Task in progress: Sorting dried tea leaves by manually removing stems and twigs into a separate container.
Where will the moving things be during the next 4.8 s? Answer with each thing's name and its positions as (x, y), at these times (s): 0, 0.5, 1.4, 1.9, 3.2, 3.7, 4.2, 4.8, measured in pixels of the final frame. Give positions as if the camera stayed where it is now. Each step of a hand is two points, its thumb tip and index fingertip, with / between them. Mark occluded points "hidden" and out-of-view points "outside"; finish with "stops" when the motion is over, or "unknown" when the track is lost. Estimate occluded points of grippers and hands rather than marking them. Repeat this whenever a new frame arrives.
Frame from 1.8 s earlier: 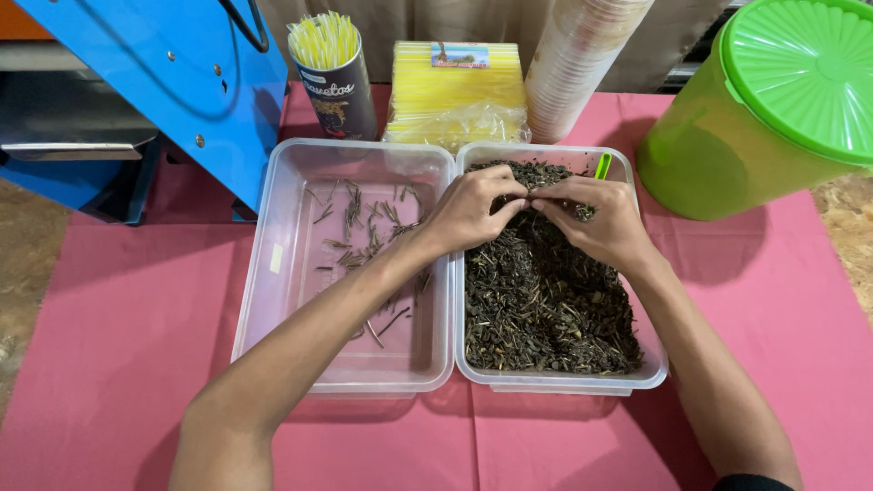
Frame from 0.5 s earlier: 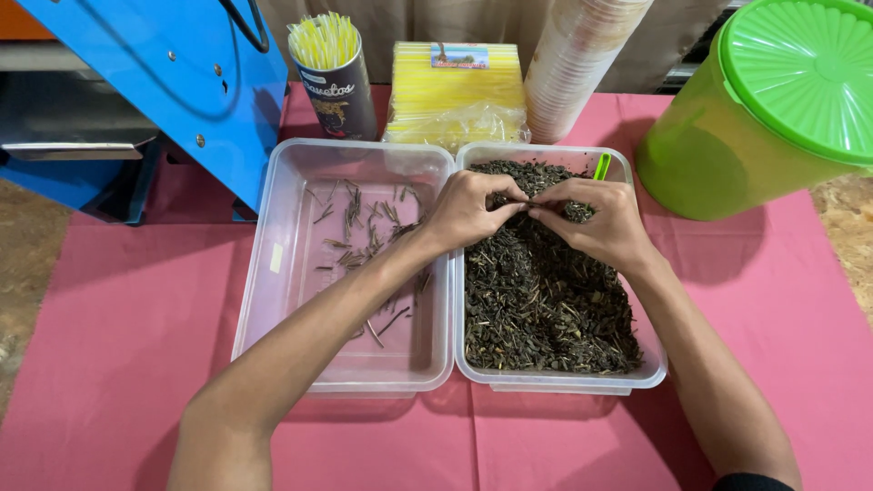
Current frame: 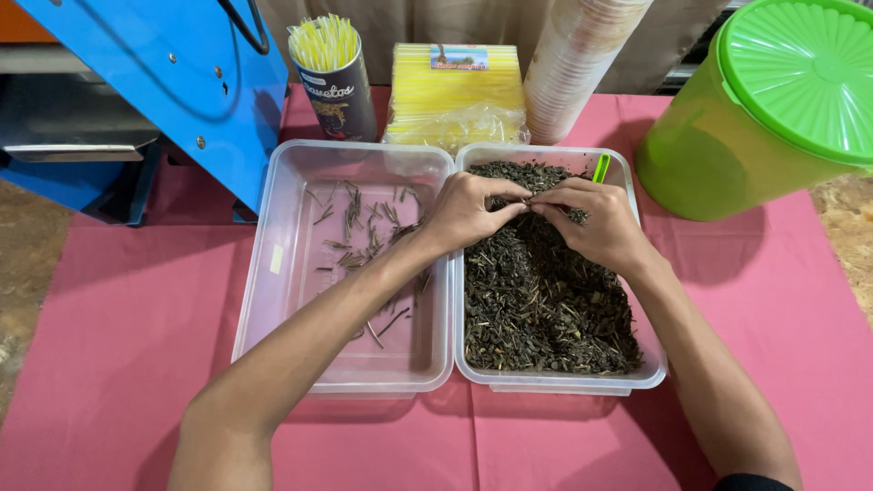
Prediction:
green plastic spoon: (600, 173) (600, 173) (600, 173) (600, 173) (600, 173) (571, 167) (576, 180) (601, 216)
small bunch of tea stems: (528, 203) (527, 200) (504, 197) (479, 189) hidden hidden hidden hidden
left hand: (520, 206)/(531, 197) (520, 209)/(524, 212) (501, 203)/(497, 200) (471, 198)/(482, 190) (494, 225)/(499, 234) (525, 204)/(534, 185) (528, 217)/(533, 204) (533, 202)/(534, 196)
right hand: (536, 206)/(531, 201) (535, 206)/(528, 201) (518, 198)/(509, 195) (495, 196)/(485, 188) (579, 189)/(603, 214) (598, 153)/(596, 149) (590, 196)/(594, 191) (588, 195)/(587, 149)

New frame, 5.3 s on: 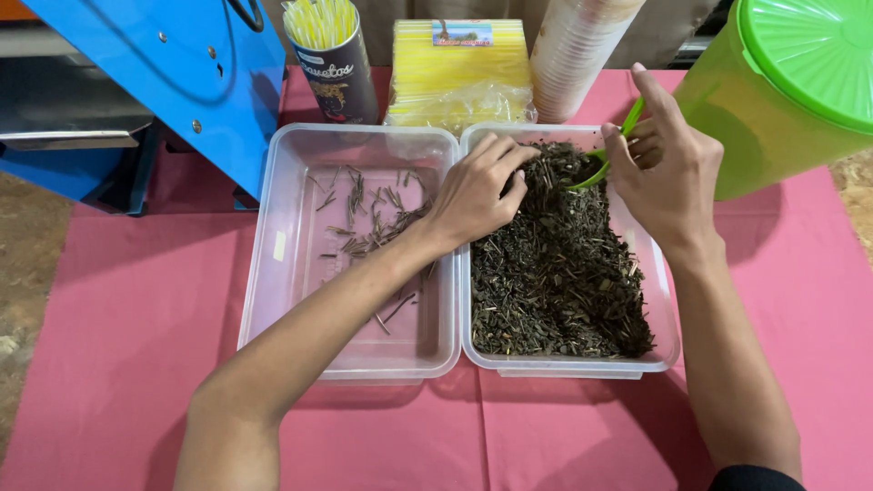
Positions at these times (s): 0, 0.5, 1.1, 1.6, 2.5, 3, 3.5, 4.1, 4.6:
green plastic spoon: (610, 149) (619, 165) (599, 184) (590, 168) (600, 186) stops
left hand: (518, 176)/(535, 153) (536, 201)/(551, 186) (532, 201)/(560, 179) (525, 183)/(552, 165) (524, 197)/(543, 187) (502, 178)/(529, 165) (513, 189)/(511, 186) (525, 172)/(531, 169) (528, 162)/(523, 175)
right hand: (611, 127)/(638, 69) (624, 146)/(620, 107) (598, 166)/(596, 140) (591, 158)/(590, 122) (593, 163)/(601, 124) (561, 190)/(554, 175) (570, 184)/(563, 162) (569, 177)/(566, 147) (556, 177)/(558, 169)

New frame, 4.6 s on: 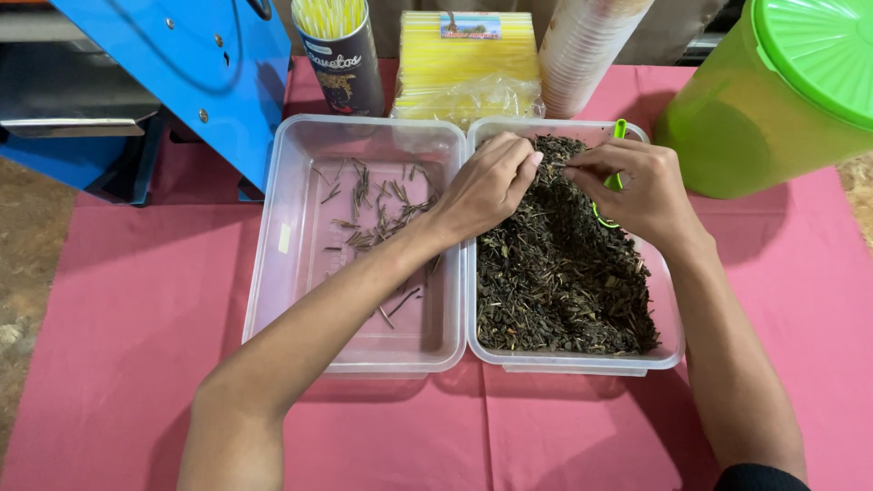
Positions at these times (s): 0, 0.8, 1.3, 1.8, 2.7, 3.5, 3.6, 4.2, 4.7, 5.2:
small bunch of tea stems: (559, 165) (551, 174) (559, 165) (546, 153) (552, 168) stops
left hand: (537, 157)/(531, 171) (544, 179)/(550, 174) (538, 175)/(557, 168) (539, 166)/(554, 152) (541, 171)/(553, 160) (541, 171)/(553, 162) (540, 171)/(553, 159) (539, 171)/(553, 163) (537, 172)/(554, 165) (537, 174)/(551, 170)

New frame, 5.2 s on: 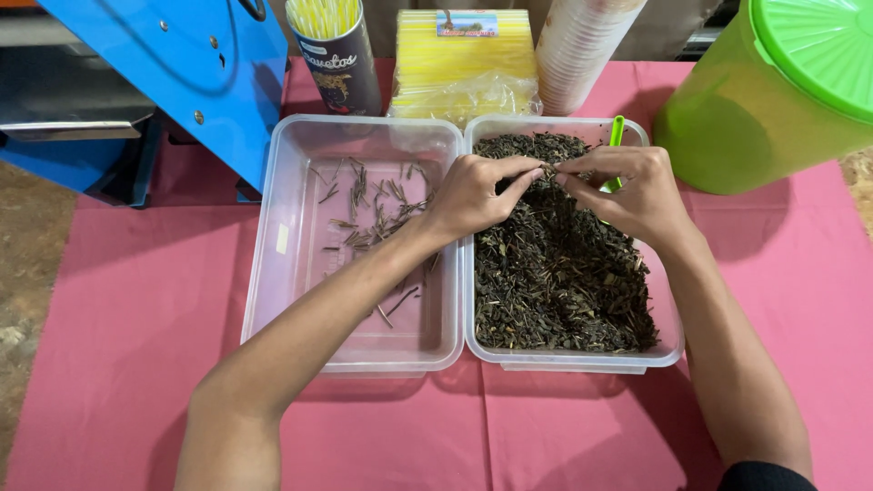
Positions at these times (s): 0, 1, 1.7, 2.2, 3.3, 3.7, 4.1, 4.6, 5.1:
small bunch of tea stems: (548, 168) (548, 170) (553, 169) (551, 167) (548, 168) (535, 160) stops
left hand: (534, 171)/(547, 166) (536, 180)/(554, 158) (537, 174)/(558, 166) (538, 172)/(551, 164) (534, 176)/(548, 169) (532, 164)/(541, 161) stops
right hand: (563, 177)/(554, 169) (565, 178)/(557, 168) (563, 180)/(556, 172) (564, 177)/(557, 169) (561, 180)/(553, 169) (555, 211)/(549, 201) (566, 187)/(560, 181) stops

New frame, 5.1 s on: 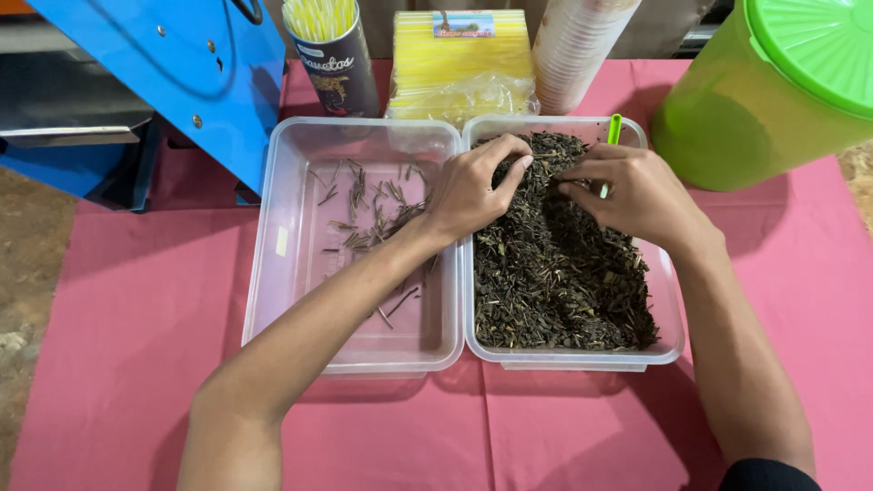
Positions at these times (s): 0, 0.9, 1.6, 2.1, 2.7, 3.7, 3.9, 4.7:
small bunch of tea stems: (531, 155) (547, 171) (544, 170) (539, 168) (541, 168) (530, 164) (531, 164) (528, 150)
left hand: (527, 159)/(534, 156) (534, 178)/(542, 177) (536, 177)/(540, 173) (531, 172)/(534, 172) (532, 172)/(537, 172) (526, 164)/(528, 166) (526, 165)/(529, 167) (514, 156)/(520, 150)
right hand: (566, 190)/(563, 181) (564, 185)/(553, 175) (586, 168)/(579, 147) (595, 200)/(594, 191) (580, 186)/(573, 168) (564, 198)/(558, 186) (578, 166)/(572, 160) (593, 154)/(582, 135)

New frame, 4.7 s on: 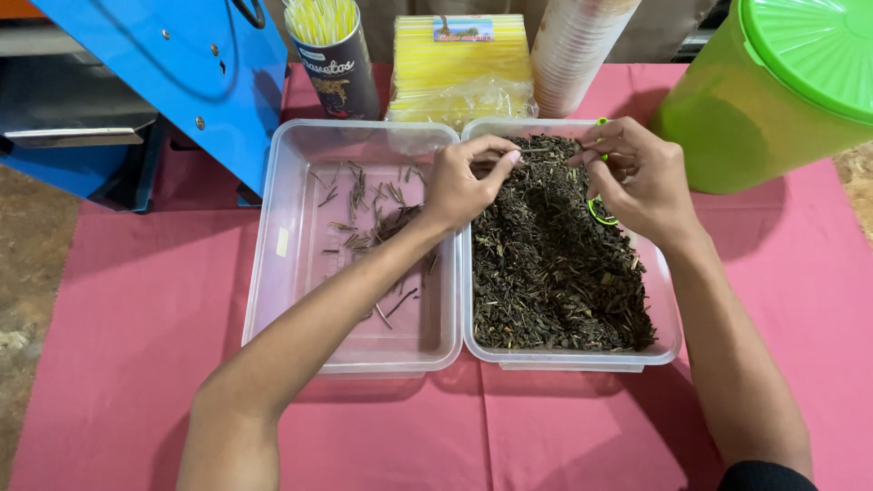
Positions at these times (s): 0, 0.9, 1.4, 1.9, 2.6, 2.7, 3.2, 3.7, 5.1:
small bunch of tea stems: (527, 153) (548, 165) (547, 168) (544, 168) (545, 175) (544, 175) (531, 150) (544, 166) (406, 224)
left hand: (513, 158)/(519, 152) (542, 177)/(547, 171) (540, 174)/(544, 162) (538, 178)/(542, 159) (537, 182)/(547, 167) (539, 182)/(548, 174) (527, 156)/(529, 143) (536, 171)/(542, 161) (406, 228)/(408, 219)
right hand: (591, 156)/(580, 138) (554, 164)/(565, 147) (553, 169)/(555, 166) (554, 172)/(554, 168) (555, 178)/(552, 172) (558, 178)/(551, 174) (575, 175)/(562, 166) (553, 177)/(548, 173) (412, 232)/(406, 222)

